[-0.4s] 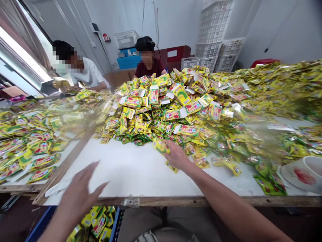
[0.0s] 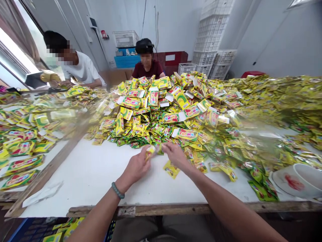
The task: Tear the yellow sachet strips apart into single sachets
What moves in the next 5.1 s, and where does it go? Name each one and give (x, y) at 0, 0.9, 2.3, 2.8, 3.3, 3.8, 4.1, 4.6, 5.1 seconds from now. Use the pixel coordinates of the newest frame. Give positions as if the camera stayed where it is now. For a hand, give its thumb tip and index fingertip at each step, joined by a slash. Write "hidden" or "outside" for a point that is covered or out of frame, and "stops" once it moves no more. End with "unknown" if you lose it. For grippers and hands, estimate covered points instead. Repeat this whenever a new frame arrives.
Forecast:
yellow printed carton: (150, 152) (150, 164) (148, 162) (153, 166) (151, 165) (152, 166) (152, 163) (155, 166) (154, 161)
yellow sachet: (172, 169) (172, 169) (169, 154) (164, 153) (160, 152) (162, 154) (163, 151) (164, 156) (162, 148)
left hand: (149, 161)/(152, 148) (153, 157)/(155, 152) (151, 155)/(149, 151) (159, 162)/(158, 154) (155, 159)/(154, 152) (156, 159)/(156, 153) (156, 157)/(155, 151) (158, 160)/(159, 154) (158, 158)/(158, 152)
right hand: (161, 146)/(158, 148) (165, 143)/(163, 143) (165, 154)/(166, 153) (163, 149)/(165, 150) (161, 152)/(163, 154) (161, 152)/(162, 154) (161, 149)/(166, 150) (163, 154)/(162, 156) (161, 149)/(164, 143)

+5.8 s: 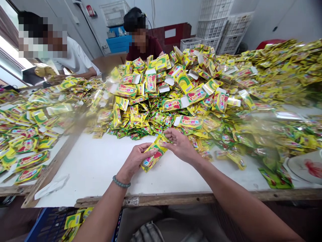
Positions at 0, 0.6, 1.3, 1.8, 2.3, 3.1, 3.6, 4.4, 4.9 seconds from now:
yellow printed carton: (153, 155) (151, 154) (149, 146) (153, 153) (153, 155) (149, 154) (133, 166) hidden hidden
yellow printed carton: (189, 122) (189, 122) (189, 122) (189, 122) (189, 122) (189, 122) (189, 122) (151, 139) (153, 143)
left hand: (157, 152)/(158, 146) (155, 147)/(155, 142) (149, 140)/(144, 134) (154, 144)/(152, 139) (155, 144)/(150, 140) (150, 142)/(147, 137) (138, 155)/(139, 147) (154, 140)/(149, 136) (153, 143)/(150, 136)
right hand: (161, 145)/(163, 134) (158, 143)/(157, 143) (155, 143)/(156, 138) (157, 141)/(155, 141) (155, 142)/(156, 145) (152, 147)/(148, 138) (162, 137)/(161, 126) (163, 145)/(161, 133) (174, 127)/(172, 127)

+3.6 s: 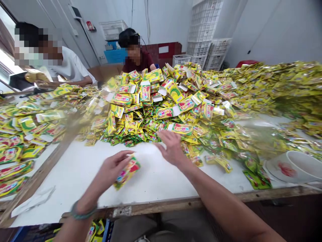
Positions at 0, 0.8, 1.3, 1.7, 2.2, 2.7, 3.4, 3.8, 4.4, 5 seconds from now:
yellow printed carton: (181, 129) (145, 145) (147, 149) (143, 156) (146, 160) (149, 165) (142, 158) (146, 160) (152, 164) (149, 159)
yellow sachet: hidden hidden hidden (164, 145) (170, 138) (162, 149) (149, 146) (153, 148) hidden hidden
green sachet: hidden hidden hidden (163, 165) (163, 165) (163, 165) (163, 165) (163, 147) (160, 150) hidden
left hand: (133, 161)/(133, 154) (148, 146)/(143, 143) (147, 149)/(145, 143) (147, 149)/(144, 145) (150, 154)/(149, 148) (153, 156)/(154, 150) (146, 150)/(144, 144) (151, 153)/(149, 146) (157, 157)/(158, 151) (152, 151)/(150, 146)
right hand: (156, 143)/(155, 133) (157, 151)/(155, 139) (167, 134)/(165, 134) (162, 138)/(162, 143) (168, 131)/(170, 138) (160, 140)/(163, 147) (162, 170)/(167, 159) (161, 149)/(165, 147) (157, 148)/(165, 149) (152, 149)/(153, 150)

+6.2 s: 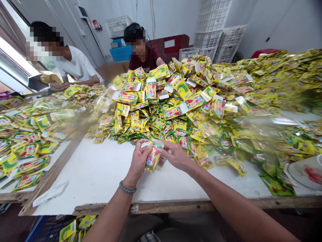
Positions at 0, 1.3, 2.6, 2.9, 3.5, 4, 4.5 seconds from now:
green sachet: (162, 161) (162, 161) (162, 161) (162, 161) (161, 154) (155, 148) (159, 151)
yellow sachet: hidden hidden hidden hidden (174, 141) (167, 140) (165, 146)
right hand: (158, 148)/(154, 143) (161, 146)/(156, 147) (172, 142)/(173, 137) (177, 147)/(174, 146) (176, 135)/(176, 136) (167, 146)/(165, 144) (167, 141)/(166, 138)

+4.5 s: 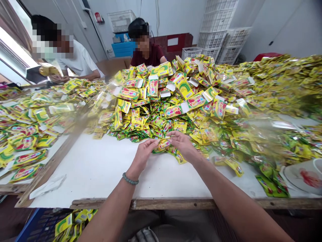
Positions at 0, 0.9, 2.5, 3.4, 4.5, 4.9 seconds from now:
green sachet: (159, 149) (161, 151) (184, 129) hidden hidden hidden
yellow sachet: (164, 144) (163, 145) (183, 127) (169, 142) hidden hidden
yellow printed carton: (175, 110) (175, 110) (159, 141) (160, 153) (158, 143) (159, 145)
left hand: (158, 143)/(159, 143) (159, 141)/(159, 144) (164, 137)/(160, 134) (167, 150)/(164, 146) (160, 138)/(153, 129) (162, 143)/(158, 135)
right hand: (167, 139)/(166, 136) (162, 140)/(164, 144) (177, 128)/(176, 127) (169, 145)/(169, 141) (166, 138)/(167, 131) (162, 142)/(163, 144)

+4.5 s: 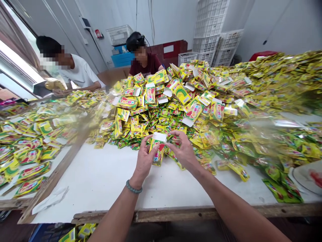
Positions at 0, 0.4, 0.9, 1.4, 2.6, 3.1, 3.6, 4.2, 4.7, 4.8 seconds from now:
yellow printed carton: (157, 149) (159, 152) (158, 158) (159, 159) (157, 159) (151, 166) hidden hidden hidden hidden
green sachet: hidden hidden hidden hidden hidden hidden (163, 151) (166, 159) (159, 150) (160, 152)
yellow sachet: hidden hidden hidden hidden hidden hidden hidden (180, 163) (175, 152) (173, 146)
left hand: (159, 145)/(152, 135) (162, 150)/(158, 142) (162, 149)/(153, 143) (163, 151)/(160, 144) (159, 148)/(158, 142) (155, 153)/(156, 150) unknown
right hand: (165, 144)/(166, 137) (161, 148)/(163, 151) (162, 148)/(161, 151) (163, 147)/(163, 149) (165, 151)/(157, 149) (167, 145)/(164, 149) (165, 156)/(163, 148) (185, 165)/(179, 162) (180, 156)/(177, 158) (177, 147)/(171, 147)

